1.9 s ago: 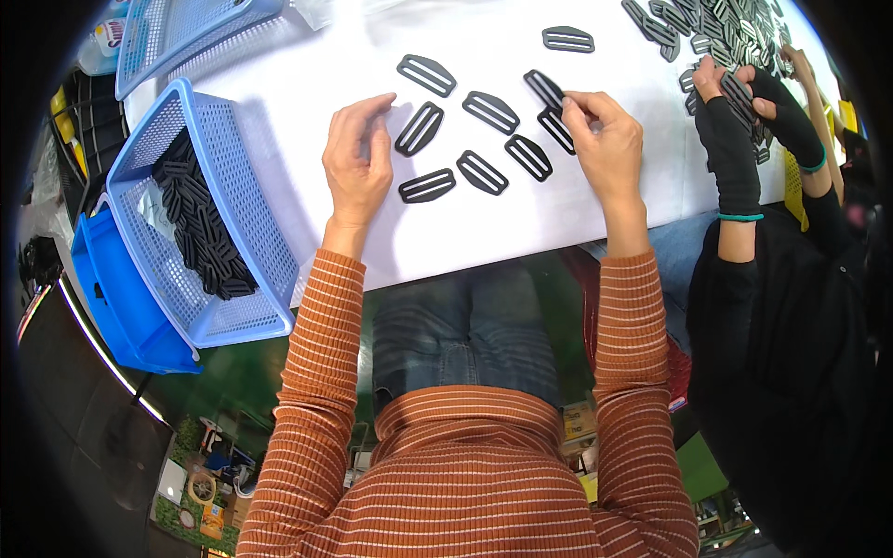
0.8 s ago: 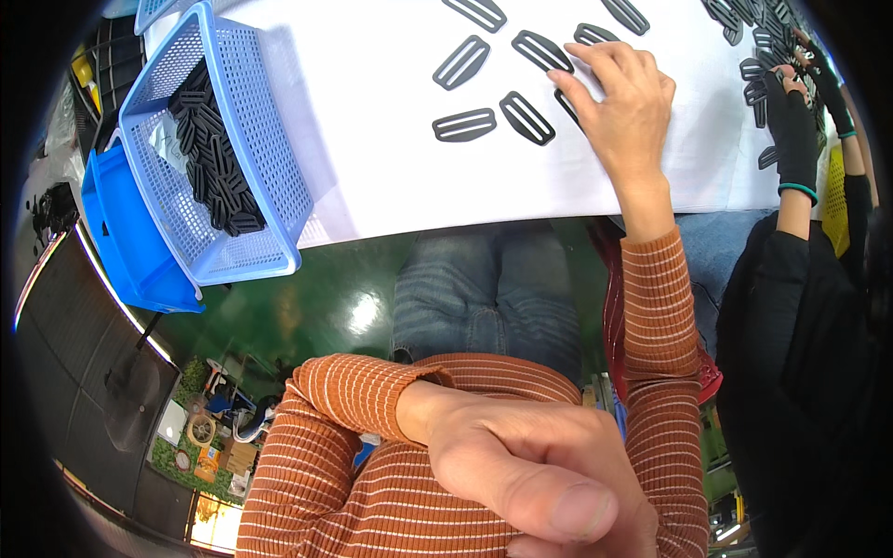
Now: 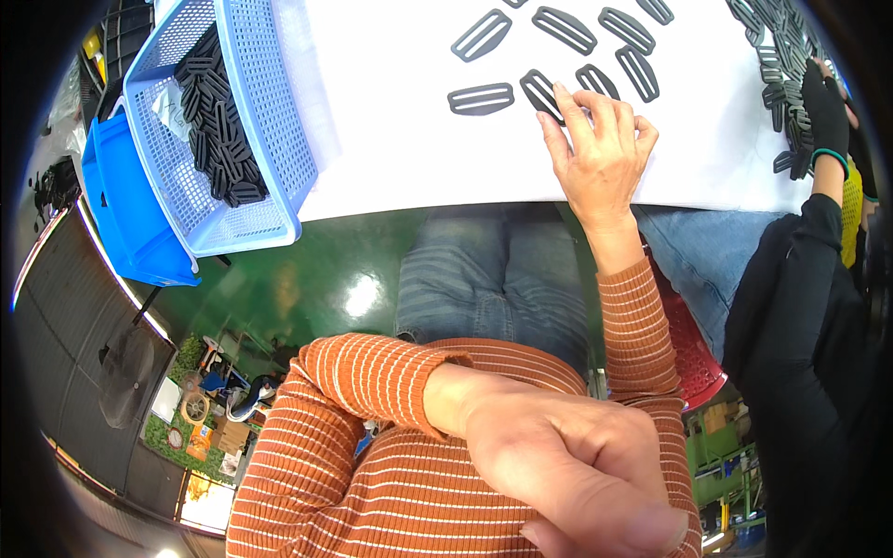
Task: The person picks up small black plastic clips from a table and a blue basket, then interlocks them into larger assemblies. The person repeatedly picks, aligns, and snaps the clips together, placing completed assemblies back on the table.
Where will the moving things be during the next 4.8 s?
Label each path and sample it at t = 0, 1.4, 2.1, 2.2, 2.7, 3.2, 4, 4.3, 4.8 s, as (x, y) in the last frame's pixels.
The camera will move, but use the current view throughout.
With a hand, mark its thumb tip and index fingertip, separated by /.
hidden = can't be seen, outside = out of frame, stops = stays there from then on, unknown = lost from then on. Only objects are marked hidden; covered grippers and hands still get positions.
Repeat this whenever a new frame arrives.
black plastic clip: (481, 35) (481, 35) (480, 32) (480, 32) (509, 51) (517, 26) outside hidden hidden
black plastic clip: (480, 99) (480, 98) (488, 53) (488, 52) (513, 56) (501, 52) outside hidden hidden
black plastic clip: (544, 96) (544, 96) (536, 103) (534, 105) (560, 39) (594, 60) outside hidden hidden
black plastic clip: (597, 84) (601, 91) (535, 118) (535, 114) (558, 41) (614, 60) outside hidden hidden
black plastic clip: (654, 8) (654, 8) (654, 8) (654, 8) (654, 8) (654, 8) (654, 8) (654, 8) (637, 3)
left hand: (653, 531)/outside (447, 100)/(444, 82) (483, 57)/(458, 38) (481, 51)/(457, 31) (499, 67)/(483, 37) (482, 30)/(516, 32) unknown
right hand: (550, 115)/(560, 94) (592, 110)/(615, 100) (544, 122)/(571, 96) (541, 123)/(566, 97) (555, 59)/(580, 37) (606, 53)/(582, 54) outside (669, 74)/(671, 51) (653, 18)/(657, 8)

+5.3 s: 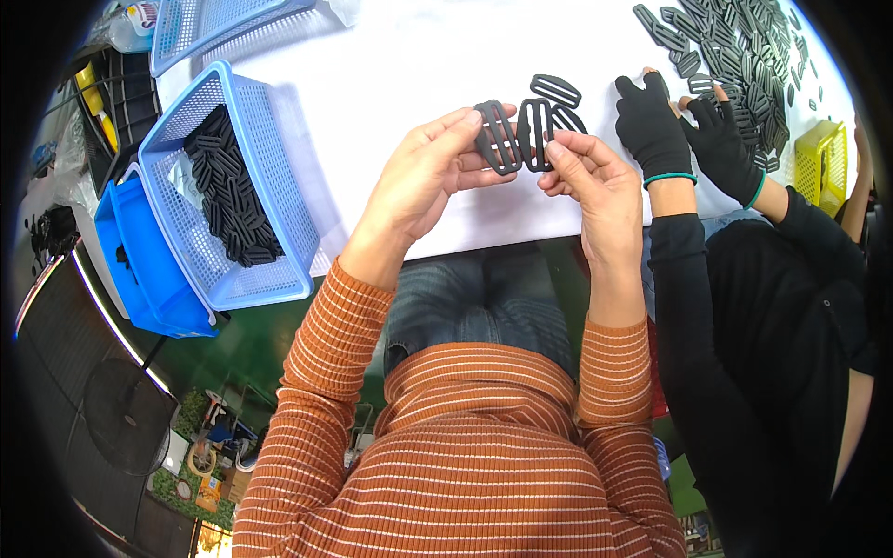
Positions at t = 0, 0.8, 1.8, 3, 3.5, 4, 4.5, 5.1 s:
black plastic clip: (497, 137) (460, 149) (255, 199) (481, 149) (492, 88) hidden hidden hidden
black plastic clip: (568, 121) (568, 121) (565, 129) (518, 147) (518, 95) hidden hidden hidden
black plastic clip: (555, 89) (554, 89) (255, 199) (500, 147) (504, 91) hidden hidden hidden
black plastic clip: (536, 134) (480, 151) (255, 199) (490, 147) (498, 90) hidden hidden hidden
left hand: (473, 107)/(507, 112) (469, 133)/(479, 135) (264, 199)/(254, 173) (508, 167)/(504, 134) (510, 92)/(509, 75) (621, 1)/outside (683, 54)/(686, 36) (530, 97)/(551, 66)
right hand: (552, 147)/(547, 139) (565, 97)/(575, 80) (592, 134)/(596, 127) (538, 162)/(536, 163) (542, 114)/(538, 118) (634, 116)/(650, 109) (664, 75)/(699, 74) (526, 134)/(549, 94)

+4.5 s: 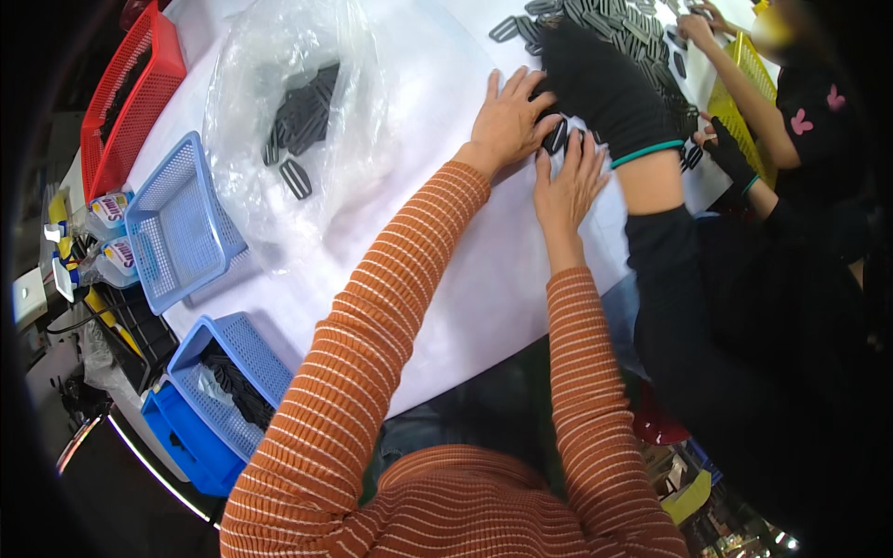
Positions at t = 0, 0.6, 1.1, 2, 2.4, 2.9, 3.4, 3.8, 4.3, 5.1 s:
black plastic clip: hidden hidden (382, 334) (376, 354) (365, 341) (351, 338) (350, 324) (357, 321) (321, 213) (369, 345)
black plastic clip: hidden hidden hidden (390, 337) (379, 327) (363, 335) (361, 319) (367, 317) (333, 203) (379, 340)
black plastic clip: hidden hidden (383, 241) (383, 241) (383, 241) (385, 238) (366, 302) (370, 308) (343, 198) (395, 323)
left hand: (553, 121)/(549, 96) (428, 267)/(429, 236) (370, 338)/(375, 322) (357, 357)/(379, 339) (334, 343)/(366, 326) (355, 331)/(362, 322) (350, 319)/(362, 300) (370, 321)/(372, 299) (341, 213)/(347, 192) (360, 354)/(388, 316)
right hand: (544, 156)/(575, 131) (443, 292)/(443, 254) (458, 276)/(448, 262) (414, 344)/(410, 331) (399, 332)/(397, 321) (401, 235)/(399, 215) (387, 299)/(390, 290) (392, 305)/(391, 295) (442, 203)/(442, 196) (406, 311)/(411, 300)

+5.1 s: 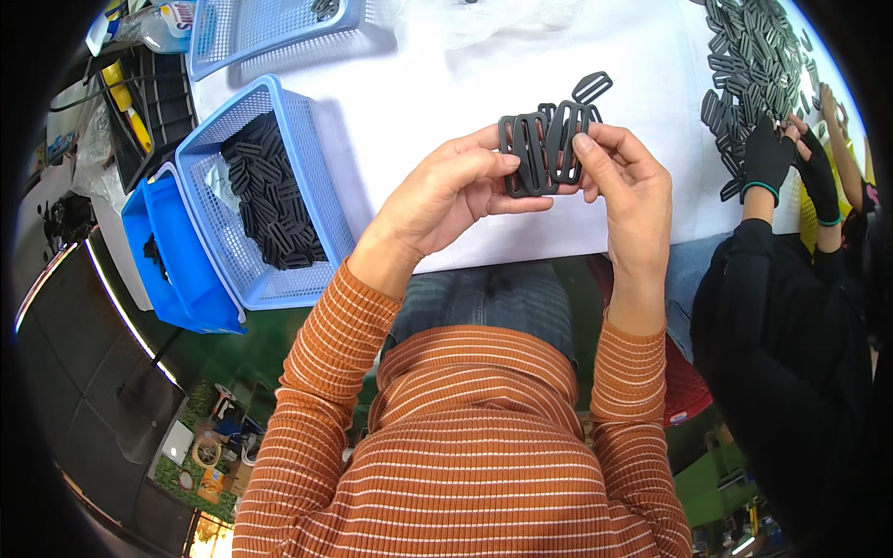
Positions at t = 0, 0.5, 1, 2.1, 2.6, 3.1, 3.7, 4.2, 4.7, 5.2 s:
black plastic clip: (518, 153) (315, 186) hidden hidden hidden hidden hidden hidden hidden hidden
black plastic clip: (534, 153) (315, 186) hidden hidden hidden hidden hidden hidden hidden hidden
black plastic clip: (567, 142) (578, 141) (490, 180) (524, 158) (518, 193) (513, 189) (494, 205) (503, 213) (480, 219) (485, 217)
black plastic clip: (592, 86) (592, 86) (592, 86) (529, 156) (517, 188) (514, 184) (495, 201) (506, 207) (482, 214) (489, 211)
black plastic clip: (593, 124) (593, 124) (593, 124) (593, 124) (592, 120) (541, 185) (494, 205) (504, 213) (480, 218) (486, 216)
black plastic clip: (588, 164) (588, 164) (588, 164) (588, 164) (588, 164) (588, 164) (586, 166) (541, 207) (480, 219) (486, 216)
black plastic clip: (570, 141) (570, 141) (570, 141) (570, 141) (570, 141) (570, 141) (570, 141) (570, 141) (569, 128) (566, 161)
left hand: (514, 155)/(548, 136) (305, 188)/(317, 156) (476, 180)/(495, 167) (516, 157)/(527, 141) (484, 156)/(532, 165) (514, 177)/(528, 166) (494, 186)/(513, 185) (502, 194)/(523, 188) (490, 210)/(504, 197) (470, 183)/(512, 189)
right hand: (580, 138)/(574, 135) (592, 148)/(589, 148) (503, 178)/(497, 170) (558, 155)/(555, 153) (595, 130)/(610, 126) (554, 195)/(552, 186) (588, 179)/(591, 177) (558, 215)/(548, 216) (558, 135)/(586, 132) (575, 168)/(580, 157)

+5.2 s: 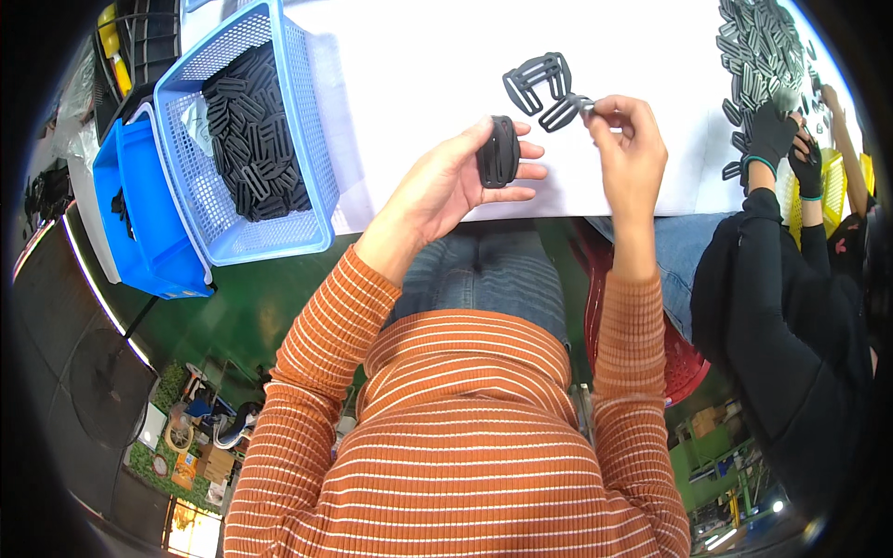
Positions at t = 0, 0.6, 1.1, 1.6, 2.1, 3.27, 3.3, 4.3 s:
black plastic clip: (498, 151) (500, 137) (483, 130) (512, 122) hidden hidden hidden hidden
black plastic clip: (498, 151) (500, 137) (483, 130) (512, 122) hidden hidden hidden hidden
black plastic clip: (498, 151) (508, 134) (491, 127) (523, 117) hidden hidden hidden hidden
black plastic clip: (498, 151) (510, 137) (493, 130) (524, 119) hidden hidden hidden hidden
black plastic clip: (583, 107) (536, 144) (518, 139) (553, 131) hidden hidden hidden hidden
black plastic clip: (560, 113) (560, 113) (579, 124) (572, 141) hidden hidden hidden hidden
black plastic clip: (522, 92) (522, 92) (522, 92) (522, 92) (522, 92) (521, 126) (522, 127) (452, 160)
black plastic clip: (557, 74) (557, 74) (557, 74) (557, 74) (557, 74) (573, 117) (573, 117) (477, 157)
black plastic clip: (534, 71) (534, 71) (534, 71) (534, 71) (534, 71) (534, 71) (534, 71) (520, 91)
left hand: (484, 112)/(525, 129) (527, 148)/(527, 122) (509, 130)/(514, 116) (548, 131)/(549, 116) outside (524, 134)/(526, 112) (527, 138)/(528, 113) (453, 136)/(460, 134)
right hand: (591, 117)/(597, 107) (607, 131)/(599, 111) (600, 144)/(610, 137) (591, 161)/(599, 157) (605, 120)/(605, 104) (587, 114)/(576, 106) (587, 115)/(576, 106) (520, 98)/(529, 84)

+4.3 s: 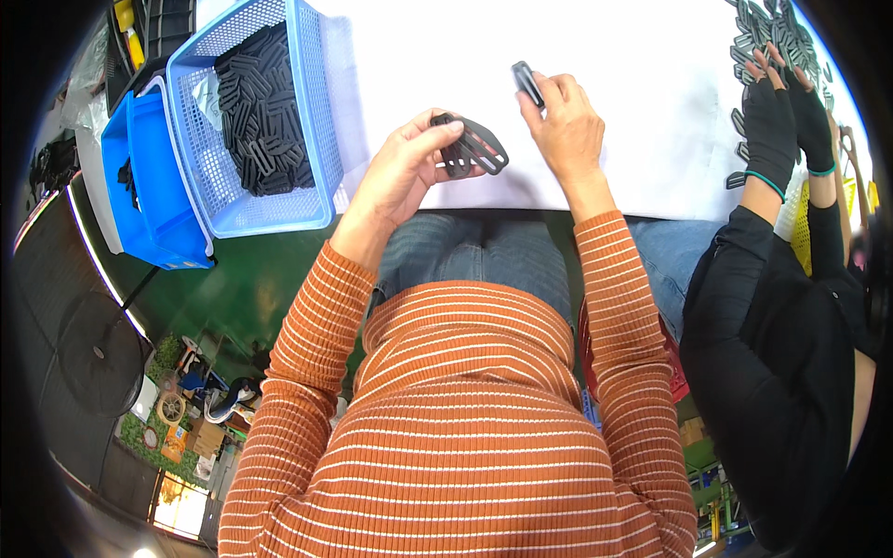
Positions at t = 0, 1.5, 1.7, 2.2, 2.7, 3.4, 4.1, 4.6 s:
black plastic clip: (455, 146) (505, 155) (510, 154) (517, 61) hidden hidden hidden hidden
black plastic clip: (480, 145) (537, 160) (542, 159) (536, 66) hidden hidden hidden hidden
black plastic clip: (527, 84) (570, 159) (577, 159) (565, 62) hidden hidden hidden hidden
bunch of black plastic clips: hidden hidden hidden hidden hidden (743, 27) (678, 48) (608, 63)
left hand: (457, 123)/(465, 122) (503, 167)/(528, 122) (502, 159)/(530, 118) (544, 68)/(546, 51) (631, 7)/outside (776, 74)/(780, 38) (694, 67)/(711, 63) outside
right hand: (527, 91)/(537, 78) (591, 161)/(572, 161) (597, 161)/(577, 161) (576, 149)/(573, 132) (635, 117)/(650, 104) (651, 134)/(678, 128) (657, 130)/(684, 125) (658, 129)/(683, 124)

